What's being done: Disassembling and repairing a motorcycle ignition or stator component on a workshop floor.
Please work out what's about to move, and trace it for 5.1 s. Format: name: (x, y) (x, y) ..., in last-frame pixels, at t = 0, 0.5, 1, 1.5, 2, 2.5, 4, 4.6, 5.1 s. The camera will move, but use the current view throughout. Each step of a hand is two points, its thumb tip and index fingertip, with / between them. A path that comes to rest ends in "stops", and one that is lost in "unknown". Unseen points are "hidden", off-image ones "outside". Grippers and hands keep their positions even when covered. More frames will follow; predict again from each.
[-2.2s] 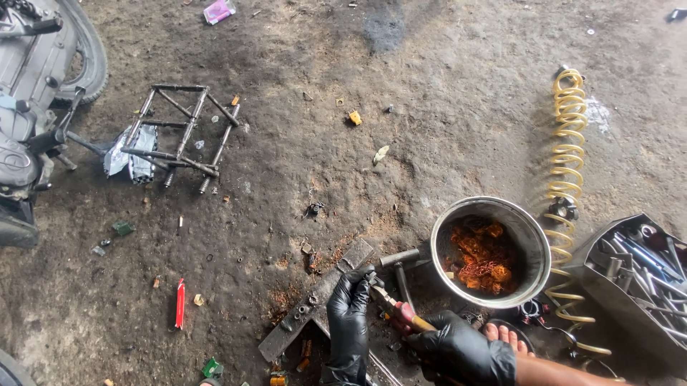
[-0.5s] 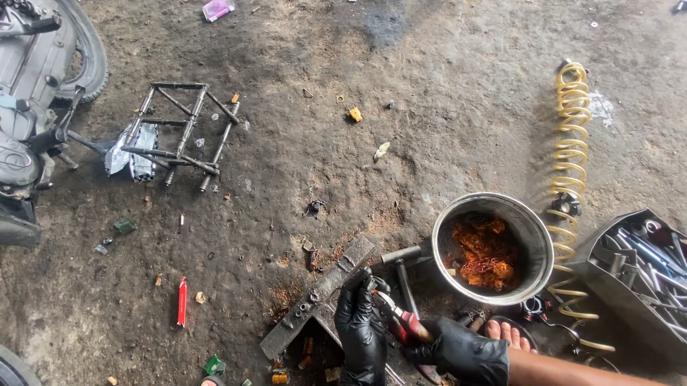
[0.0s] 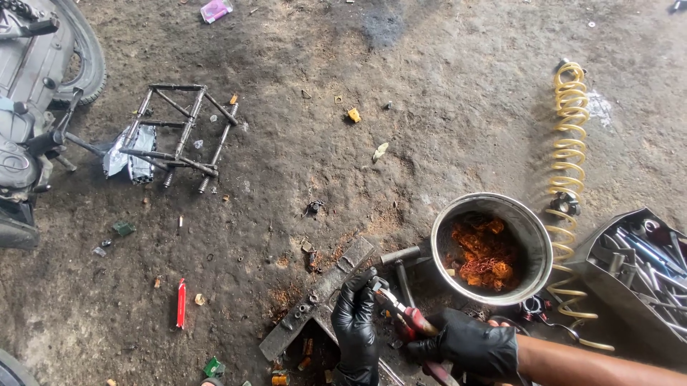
red-handled cutting pliers: (415, 323) (419, 321) (420, 320) (413, 320) (411, 318) (414, 321) (417, 357) stops
small metal coil core: (379, 283) (383, 281) (386, 284) (382, 288) (381, 285) (383, 284) (385, 279) (394, 274) (391, 281)
left hand: (369, 288)/(372, 273) (375, 287)/(378, 273) (377, 288)/(381, 274) (372, 291)/(374, 274) (370, 289)/(371, 271) (374, 292)/(375, 273) (378, 286)/(383, 273) (387, 295)/(384, 278) (386, 292)/(382, 283)
right hand: (410, 330)/(426, 355) (417, 340)/(411, 339) (413, 329)/(417, 342) (404, 318)/(416, 344) (414, 314)/(413, 313) (413, 327)/(416, 343) (393, 302)/(389, 289) (401, 298)/(402, 284) (399, 302)/(398, 293)

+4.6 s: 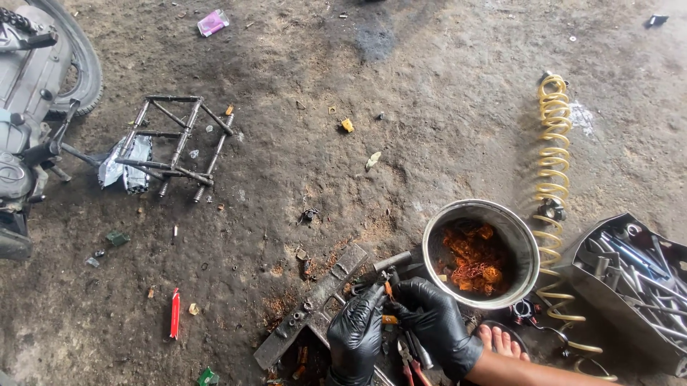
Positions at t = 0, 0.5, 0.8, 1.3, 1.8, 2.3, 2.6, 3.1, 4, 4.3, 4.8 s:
small metal coil core: (386, 283) (384, 290) (383, 290) (387, 292) (392, 299) (400, 296) hidden hidden hidden hidden hidden
strand of copper winding wire: (389, 291) (386, 297) (385, 296) (385, 297) (381, 304) (372, 295) (371, 294) (380, 289) (359, 268) (362, 275) (381, 301)
left hand: (380, 304)/(377, 287) (379, 301)/(374, 292) (370, 300)/(371, 294) (369, 297)/(367, 292) (374, 303)/(369, 302) (358, 295)/(351, 293) (359, 293)/(354, 293) (378, 300)/(378, 296) (349, 284)/(348, 268) (361, 289)/(357, 263) (383, 310)/(381, 297)
right hand: (394, 306)/(395, 293) (393, 311)/(391, 302) (392, 306)/(381, 303) (395, 312)/(385, 304) (394, 310)/(388, 307) (403, 325)/(387, 316) (402, 315)/(389, 309) (391, 301)/(384, 290) (379, 294)/(363, 273) (385, 290)/(368, 276) (388, 306)/(381, 309)

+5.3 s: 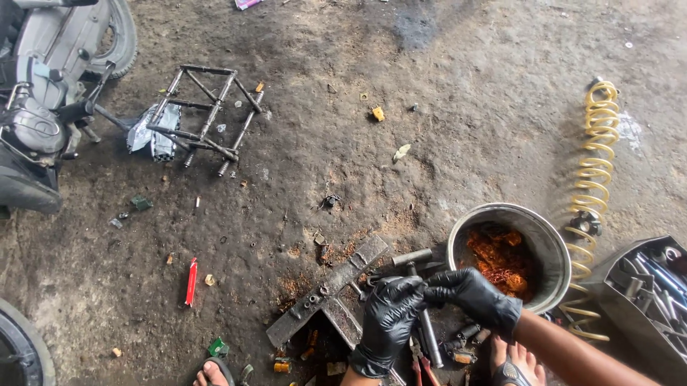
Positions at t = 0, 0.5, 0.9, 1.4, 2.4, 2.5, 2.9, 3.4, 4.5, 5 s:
left hand: (425, 299)/(427, 284) (424, 303)/(420, 294) (419, 291)/(415, 279) (392, 275)/(390, 257) (348, 260)/(341, 248) (334, 255)/(325, 241) (379, 278)/(381, 269) (463, 347)/(455, 328) (353, 274)/(345, 261) (352, 276)/(343, 260)
right hand: (429, 292)/(421, 289) (431, 300)/(424, 306) (428, 295)/(419, 306) (478, 274)/(453, 277) (460, 332)/(458, 328) (464, 332)/(459, 329) (481, 335)/(474, 330) (481, 312)/(476, 309) (462, 319)/(457, 314) (450, 283)/(440, 279)

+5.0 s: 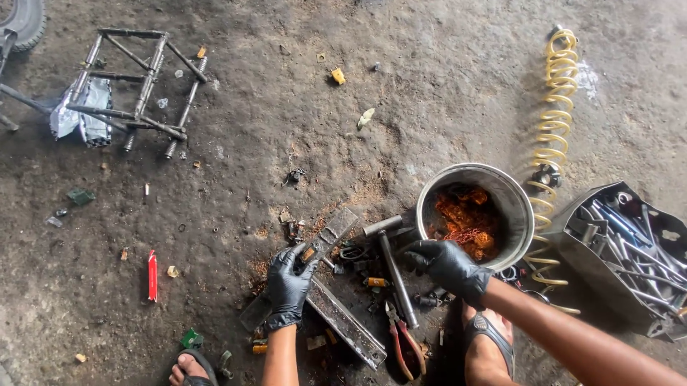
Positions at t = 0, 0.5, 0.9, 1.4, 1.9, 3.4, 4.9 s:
steel hammer: (394, 271) (394, 271) (394, 271) (394, 271) (393, 277) (397, 258) (358, 270)
left hand: (313, 260)/(303, 246) (365, 256)/(356, 242) (442, 298)/(431, 298) (360, 262)/(356, 255) (310, 267)/(303, 257) (413, 320)/(407, 313) (304, 253)/(299, 244)
right hand: (412, 258)/(402, 255) (418, 258)/(407, 253) (411, 269)/(405, 265) (427, 268)/(420, 261) (399, 317)/(396, 316) (398, 278)/(405, 281) (370, 290)/(363, 266)

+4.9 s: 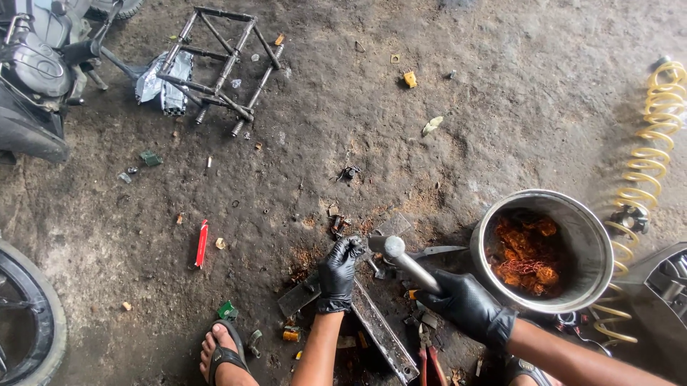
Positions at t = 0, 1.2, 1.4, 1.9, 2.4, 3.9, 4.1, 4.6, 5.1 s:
steel hammer: (421, 276) (390, 258) (389, 249) (386, 260) (388, 258) (403, 270) (403, 271) (408, 272) (416, 287)
left hand: (359, 246)/(356, 236) (361, 247)/(356, 236) (361, 245)/(356, 236) (357, 248)/(357, 242) (356, 249)/(357, 243) (360, 257)/(358, 234) (360, 246)/(359, 238) (343, 248)/(349, 240) (349, 243)/(350, 235)
right hand: (423, 298)/(419, 272) (399, 272)/(393, 269) (398, 266)/(392, 265) (391, 278)/(391, 269) (400, 280)/(395, 264) (400, 284)/(404, 281) (399, 286)/(404, 283) (404, 285)/(405, 282) (417, 305)/(419, 301)

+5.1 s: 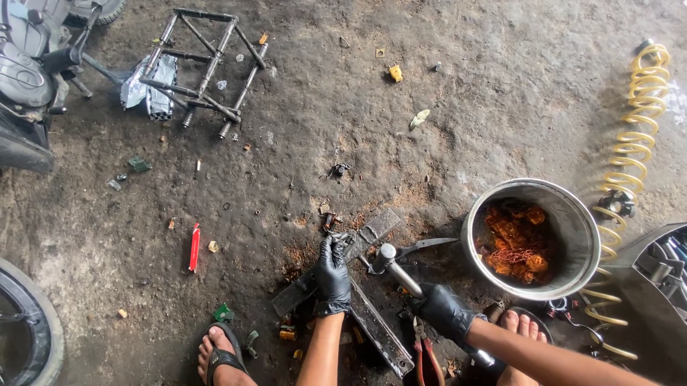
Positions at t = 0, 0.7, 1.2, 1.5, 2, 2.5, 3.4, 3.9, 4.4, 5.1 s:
steel hammer: (410, 284) (403, 270) (370, 250) (371, 257) (367, 249) (376, 253) (379, 252) (394, 256) (373, 257) (373, 257)
right hand: (411, 302)/(414, 297) (408, 291)/(405, 283) (380, 270)/(377, 262) (385, 253)/(378, 268) (378, 272)/(381, 266) (382, 256)/(383, 270) (389, 273)/(384, 269) (401, 276)/(393, 261) (385, 275)/(384, 269) (382, 253)/(381, 272)

